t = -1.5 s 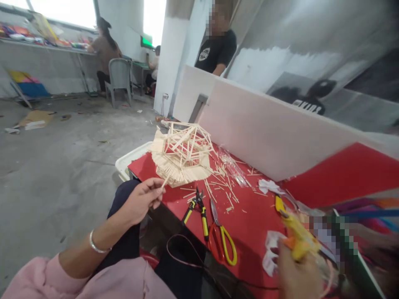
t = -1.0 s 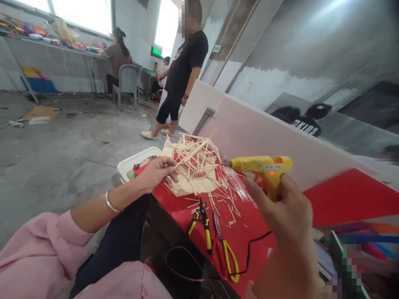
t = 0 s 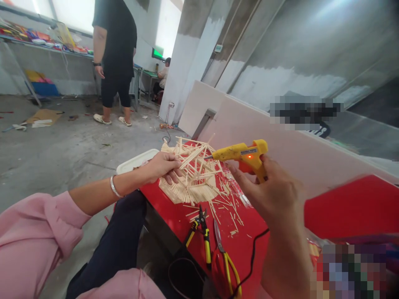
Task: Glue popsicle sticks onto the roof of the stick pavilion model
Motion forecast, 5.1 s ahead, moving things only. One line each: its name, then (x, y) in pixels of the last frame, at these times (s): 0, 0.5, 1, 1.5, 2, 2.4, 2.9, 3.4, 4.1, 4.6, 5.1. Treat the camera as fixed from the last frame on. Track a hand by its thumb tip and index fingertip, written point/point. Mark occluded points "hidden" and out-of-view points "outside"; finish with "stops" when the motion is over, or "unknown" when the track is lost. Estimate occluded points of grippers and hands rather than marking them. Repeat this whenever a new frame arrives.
yellow hot glue gun: (246, 154) (244, 152) (241, 152) (239, 152) (236, 145) (232, 143) stops
right hand: (231, 165)/(247, 168) (231, 162)/(246, 163) (230, 163)/(245, 162) (226, 163)/(244, 155) (229, 154)/(248, 144) (227, 154)/(245, 141) (228, 153)/(242, 142) (228, 152)/(242, 141) (228, 153)/(241, 142) stops

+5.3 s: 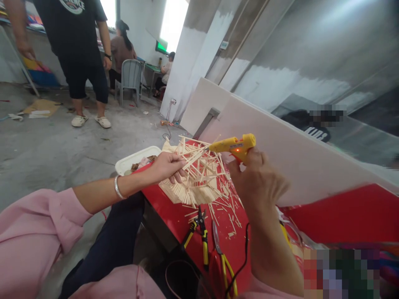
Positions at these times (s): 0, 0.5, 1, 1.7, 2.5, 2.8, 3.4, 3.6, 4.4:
yellow hot glue gun: (237, 146) (233, 149) (233, 148) (216, 158) (213, 163) (215, 161) (234, 160) (236, 159) (240, 163)
right hand: (237, 158)/(247, 149) (233, 161)/(243, 152) (233, 160)/(245, 150) (224, 169)/(230, 159) (221, 173)/(226, 161) (222, 172)/(228, 162) (230, 170)/(244, 161) (232, 169)/(246, 161) (235, 172)/(249, 164)

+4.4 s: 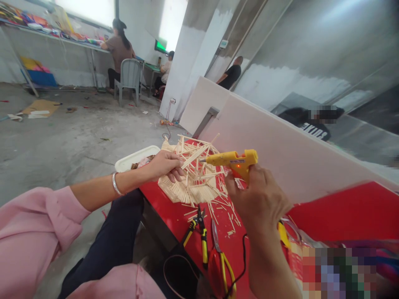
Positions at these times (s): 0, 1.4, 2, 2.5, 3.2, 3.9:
yellow hot glue gun: (237, 161) (235, 152) (236, 153) (240, 161) (306, 251) (251, 263)
left hand: (185, 166)/(184, 169) (187, 164)/(184, 170) (187, 163)/(183, 171) (177, 159)/(174, 171) (179, 193)/(171, 198) (223, 275)/(222, 274)
right hand: (232, 171)/(247, 162) (220, 160)/(237, 157) (229, 161)/(238, 161) (230, 168)/(238, 168) (287, 250)/(280, 253) (253, 240)/(249, 237)

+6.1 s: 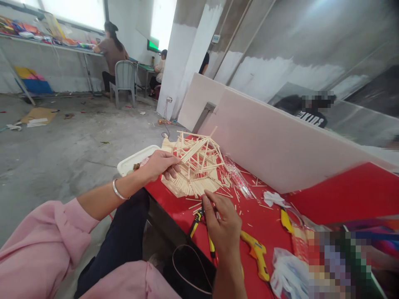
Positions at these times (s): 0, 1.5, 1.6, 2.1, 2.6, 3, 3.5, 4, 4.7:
left hand: (183, 160)/(179, 167) (184, 158)/(180, 163) (183, 158)/(180, 163) (187, 167)/(185, 171) (185, 167)/(187, 168) (186, 165)/(187, 165) (186, 165)/(188, 164) (187, 164)/(190, 165) (187, 161)/(189, 164)
right hand: (205, 200)/(202, 192) (199, 201)/(195, 194) (199, 201)/(195, 194) (203, 202)/(199, 195) (209, 208)/(206, 202) (209, 208)/(206, 201) (214, 189)/(210, 182) (202, 152)/(199, 154) (199, 151)/(196, 158)

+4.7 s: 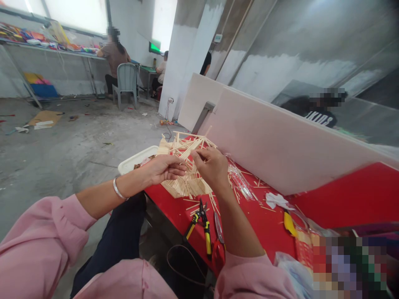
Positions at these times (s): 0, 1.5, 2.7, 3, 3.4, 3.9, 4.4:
thin wooden stick: hidden (237, 165) (240, 191) (244, 211) (226, 207) (193, 166) (191, 160)
left hand: (182, 161)/(184, 164) (178, 179)/(179, 175) (215, 230)/(208, 235) (223, 232)/(218, 234) (215, 229)/(208, 231) (190, 177)/(186, 183) (190, 168)/(185, 173)
right hand: (194, 151)/(192, 158) (237, 163)/(232, 167) (235, 192)/(232, 198) (239, 215)/(232, 218) (216, 215)/(215, 222) (187, 167)/(194, 183) (193, 161)/(193, 162)

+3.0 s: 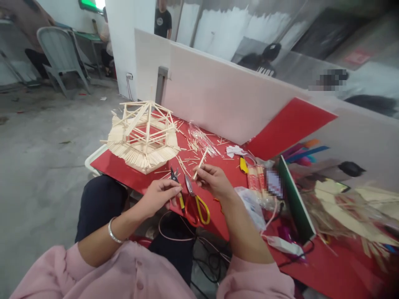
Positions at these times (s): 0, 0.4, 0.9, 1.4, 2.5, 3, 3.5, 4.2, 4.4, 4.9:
thin wooden stick: (201, 164) (180, 165) (143, 136) (142, 132) (141, 127) stops
left hand: (184, 187)/(182, 191) (171, 187)/(170, 191) (140, 148)/(141, 155) (142, 140)/(140, 146) (131, 135)/(135, 142) (136, 134)/(134, 141) (136, 135)/(134, 141) (138, 135)/(134, 143) (139, 135)/(134, 143) (133, 132)/(134, 139)
right hand: (196, 169)/(194, 174) (171, 175)/(174, 181) (136, 138)/(149, 153) (144, 131)/(147, 134) (145, 127)/(146, 119) stops

